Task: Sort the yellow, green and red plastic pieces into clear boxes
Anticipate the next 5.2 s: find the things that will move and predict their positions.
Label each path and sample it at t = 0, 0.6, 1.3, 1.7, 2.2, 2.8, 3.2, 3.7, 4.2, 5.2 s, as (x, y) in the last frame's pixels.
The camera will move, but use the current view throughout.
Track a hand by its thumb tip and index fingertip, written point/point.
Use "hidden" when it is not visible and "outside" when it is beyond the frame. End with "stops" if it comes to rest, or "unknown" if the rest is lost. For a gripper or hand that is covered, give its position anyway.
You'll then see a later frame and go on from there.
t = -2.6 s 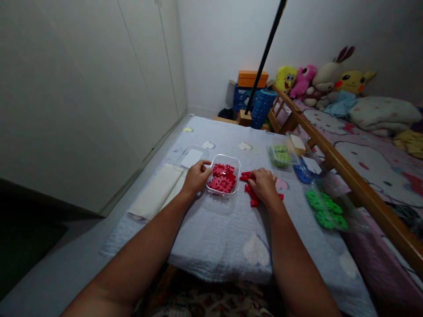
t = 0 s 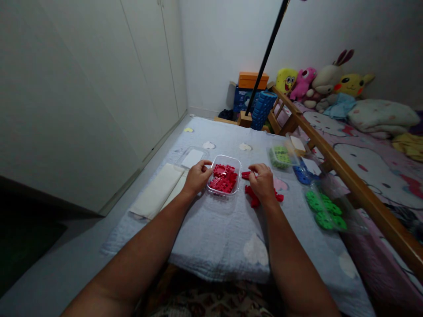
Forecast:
red plastic rod: (246, 173) (247, 174) (247, 173) (247, 173) (247, 173) (248, 172) (248, 170) (236, 169) (233, 173) hidden
right hand: (251, 173)/(246, 171) (250, 179)/(248, 178) (246, 178)/(248, 179) (248, 179)/(248, 178) (251, 180)/(248, 179) (250, 175)/(249, 175) (248, 172)/(247, 172) (242, 174)/(239, 173) (236, 176)/(233, 174) (256, 170)/(253, 168)

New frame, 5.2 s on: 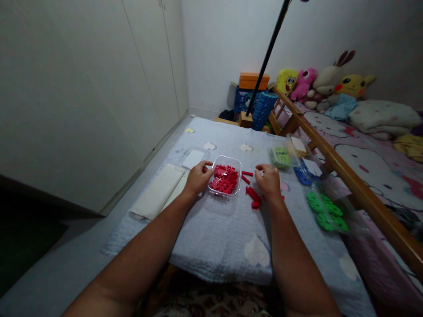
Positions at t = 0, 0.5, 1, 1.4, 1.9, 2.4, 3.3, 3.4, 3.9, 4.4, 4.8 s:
red plastic rod: (247, 173) (247, 175) (243, 165) (237, 171) (237, 171) (234, 172) hidden hidden hidden hidden hidden
red plastic rod: (245, 180) (245, 180) hidden hidden hidden hidden (245, 179) (245, 179) (241, 165) (235, 171) hidden
right hand: (257, 171)/(254, 169) (251, 178)/(247, 176) (245, 171)/(243, 169) (239, 170)/(237, 171) (243, 170)/(239, 169) (238, 173)/(234, 172) (247, 181)/(247, 182) (248, 181)/(247, 182) (242, 171)/(240, 171) (236, 171)/(236, 173) (259, 167)/(256, 168)

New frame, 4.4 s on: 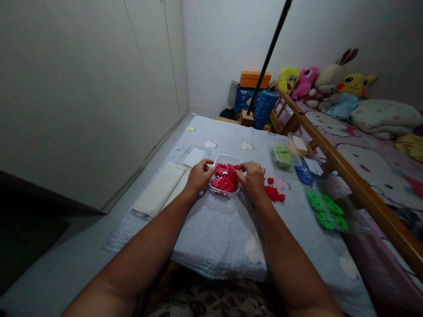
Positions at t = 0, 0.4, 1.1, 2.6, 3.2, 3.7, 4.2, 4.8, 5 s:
small red plastic gear: (270, 180) (270, 180) (270, 180) (270, 180) (270, 180) (267, 175) (240, 165) (236, 169) (236, 169)
right hand: (237, 170)/(237, 171) (260, 166)/(257, 166) (251, 170)/(250, 166) (244, 168)/(241, 163) (277, 175)/(273, 170) (265, 177)/(264, 173) (242, 169)/(239, 166) (243, 175)/(234, 171) (245, 174)/(237, 169)

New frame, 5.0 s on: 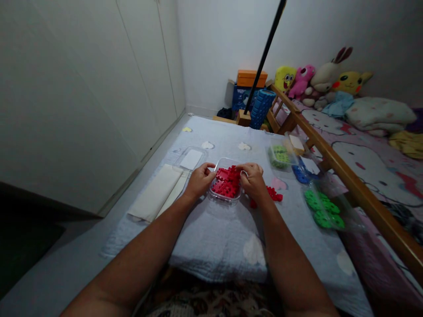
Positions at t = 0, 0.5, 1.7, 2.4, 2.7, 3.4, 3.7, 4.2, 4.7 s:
red toothed plastic plate: (277, 196) (275, 193) (258, 180) (252, 177) (252, 178) (252, 180) (251, 180) (252, 179) (229, 171)
red notched plastic plate: (271, 192) (271, 192) (252, 182) (251, 183) (252, 184) stops
right hand: (243, 175)/(234, 170) (270, 189)/(268, 180) (261, 186)/(254, 179) (252, 174)/(249, 171) (236, 170)/(231, 167) (258, 179)/(255, 173) (252, 184)/(251, 176) (253, 182)/(253, 175) (226, 175)/(228, 167)

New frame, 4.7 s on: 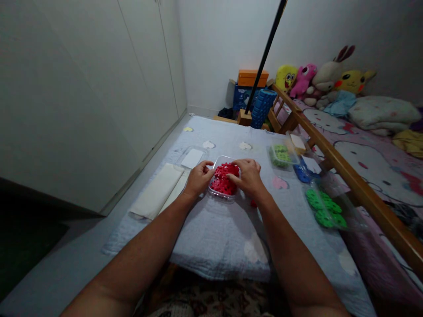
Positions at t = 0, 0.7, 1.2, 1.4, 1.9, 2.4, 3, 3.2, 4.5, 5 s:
red notched plastic plate: (254, 185) (254, 185) (254, 182) (254, 181) (236, 172) (233, 172) (234, 172) (233, 174) hidden hidden
right hand: (227, 174)/(229, 166) (249, 172)/(247, 167) (257, 185)/(254, 183) (256, 182)/(254, 181) (242, 178)/(236, 172) (244, 173)/(241, 168) (240, 177)/(236, 173) (239, 177)/(235, 176) (254, 176)/(254, 174) (249, 182)/(252, 184)

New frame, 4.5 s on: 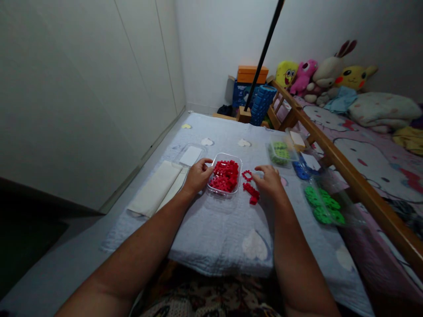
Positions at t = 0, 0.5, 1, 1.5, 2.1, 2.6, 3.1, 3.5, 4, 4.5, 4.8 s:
long red plastic block: (251, 189) (251, 189) (250, 174) (224, 176) (223, 179) hidden hidden hidden hidden hidden hidden
red plastic ring: (247, 175) (247, 175) (247, 175) (247, 176) (246, 176) (248, 175) (251, 166) (232, 173) hidden hidden hidden
small red plastic cube: (253, 200) (253, 200) (253, 200) (253, 200) (253, 200) (253, 200) (253, 200) (253, 200) (253, 200) (254, 189) (236, 177)
right hand: (253, 174)/(253, 171) (247, 180)/(251, 181) (250, 177)/(251, 178) (226, 176)/(218, 173) (245, 175)/(242, 173) (248, 180)/(248, 176) (248, 173)/(247, 171) (232, 176)/(230, 173) (249, 178)/(250, 178) (251, 194)/(251, 193) (237, 182)/(236, 179)

